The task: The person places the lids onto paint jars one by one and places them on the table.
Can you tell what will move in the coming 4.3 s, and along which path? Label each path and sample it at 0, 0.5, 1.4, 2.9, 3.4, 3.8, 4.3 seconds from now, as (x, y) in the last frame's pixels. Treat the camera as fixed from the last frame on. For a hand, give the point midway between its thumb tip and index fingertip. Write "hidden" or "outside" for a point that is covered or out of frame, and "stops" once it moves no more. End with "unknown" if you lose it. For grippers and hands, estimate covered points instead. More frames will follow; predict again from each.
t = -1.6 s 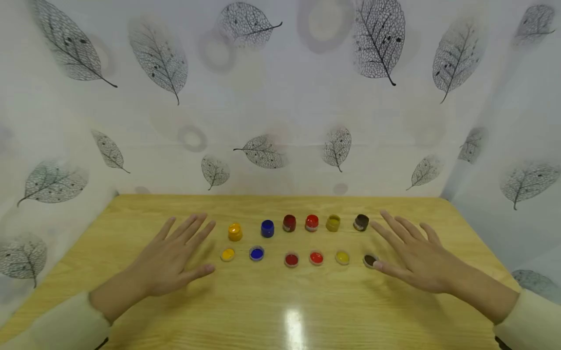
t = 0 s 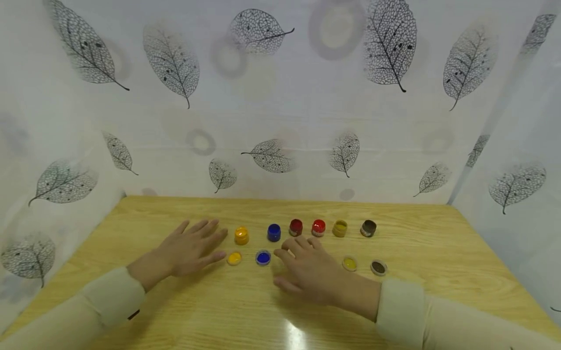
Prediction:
yellow paint jar: (241, 235) (241, 235) (240, 232) (219, 232) (225, 233) (230, 233) (256, 269)
yellow jar lid: (234, 259) (234, 259) (234, 259) (234, 259) (237, 257) (258, 254) (303, 259)
left hand: (224, 242) (240, 233) (251, 228) (230, 228) unknown
right hand: (273, 267) (272, 273) (263, 277) (235, 262) (237, 260) (253, 259) (299, 263)

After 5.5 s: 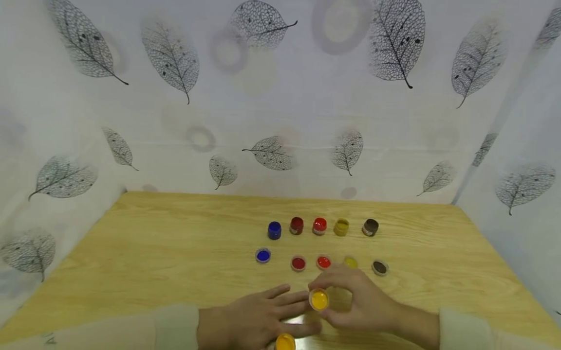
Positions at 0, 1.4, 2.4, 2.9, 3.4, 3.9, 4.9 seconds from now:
yellow jar lid: (319, 300) (319, 311) (322, 316) (313, 325) (300, 336) hidden hidden
right hand: (314, 301) (314, 315) (308, 327) (300, 342) (290, 343) outside outside

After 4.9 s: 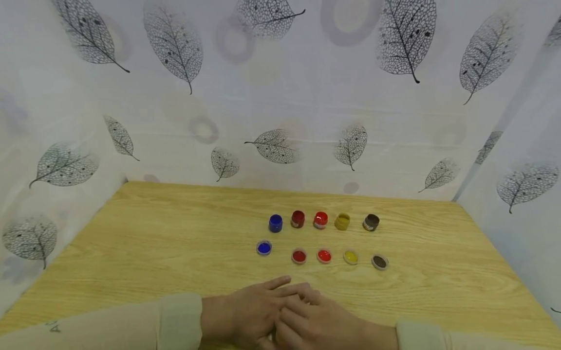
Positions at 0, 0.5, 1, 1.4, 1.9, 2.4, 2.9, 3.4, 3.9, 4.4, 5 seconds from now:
yellow jar lid: hidden hidden (283, 336) (285, 338) (282, 337) (286, 333) (283, 334) (281, 335) (279, 336) (273, 327) (274, 327)
left hand: (304, 329) (302, 332) (304, 330) (304, 330) (303, 331) (303, 331) (306, 331) (303, 330) (294, 326) (286, 314) (287, 312)
right hand: (275, 342) (278, 342) (280, 342) (278, 340) (281, 341) (278, 344) (280, 342) outside (291, 340) (271, 333) (277, 328)

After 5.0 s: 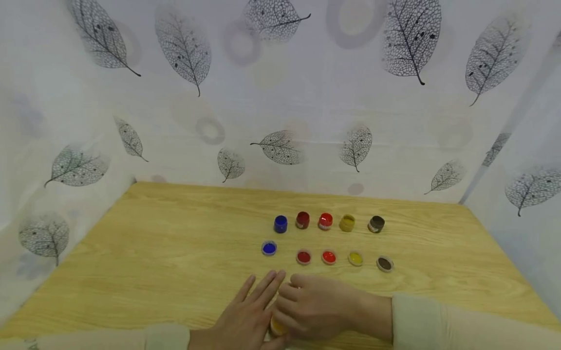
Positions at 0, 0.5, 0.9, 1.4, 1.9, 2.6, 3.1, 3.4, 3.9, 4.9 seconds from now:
yellow paint jar: hidden hidden hidden hidden (270, 328) (228, 263) (233, 238) (236, 223) (236, 217) (235, 218)
yellow jar lid: (278, 326) (277, 327) (276, 328) (276, 323) (270, 324) (227, 259) (233, 234) (236, 219) (236, 213) (235, 213)
right hand: (281, 327) (277, 329) (275, 326) (280, 328) (313, 315) (331, 306) (333, 302) (331, 296) (324, 289) (319, 278)

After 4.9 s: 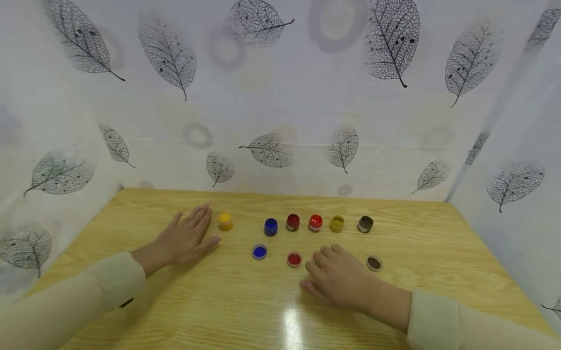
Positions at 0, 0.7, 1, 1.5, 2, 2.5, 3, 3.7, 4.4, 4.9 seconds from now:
blue paint jar: (271, 227) (271, 227) (271, 227) (271, 227) (271, 227) (270, 226) (269, 225) (276, 227) (295, 285) (300, 319)
left hand: (214, 224) (234, 235) unknown
right hand: (308, 280) (296, 250) (289, 241) (278, 226) (272, 226) (270, 229) (268, 228) (276, 229) (293, 289) (296, 325)

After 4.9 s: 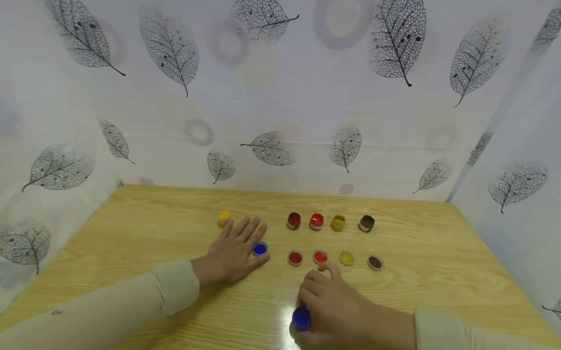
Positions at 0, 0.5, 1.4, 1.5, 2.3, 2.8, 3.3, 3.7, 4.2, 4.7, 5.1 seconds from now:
blue jar lid: hidden (261, 250) (280, 263) (280, 265) (266, 289) (266, 289) (266, 288) (275, 286) (313, 289) (331, 291) (332, 289)
right hand: (297, 324) (297, 332) (295, 268) (295, 269) (299, 278) (276, 284) (259, 293) (268, 290) (309, 289) (321, 296) (322, 299)

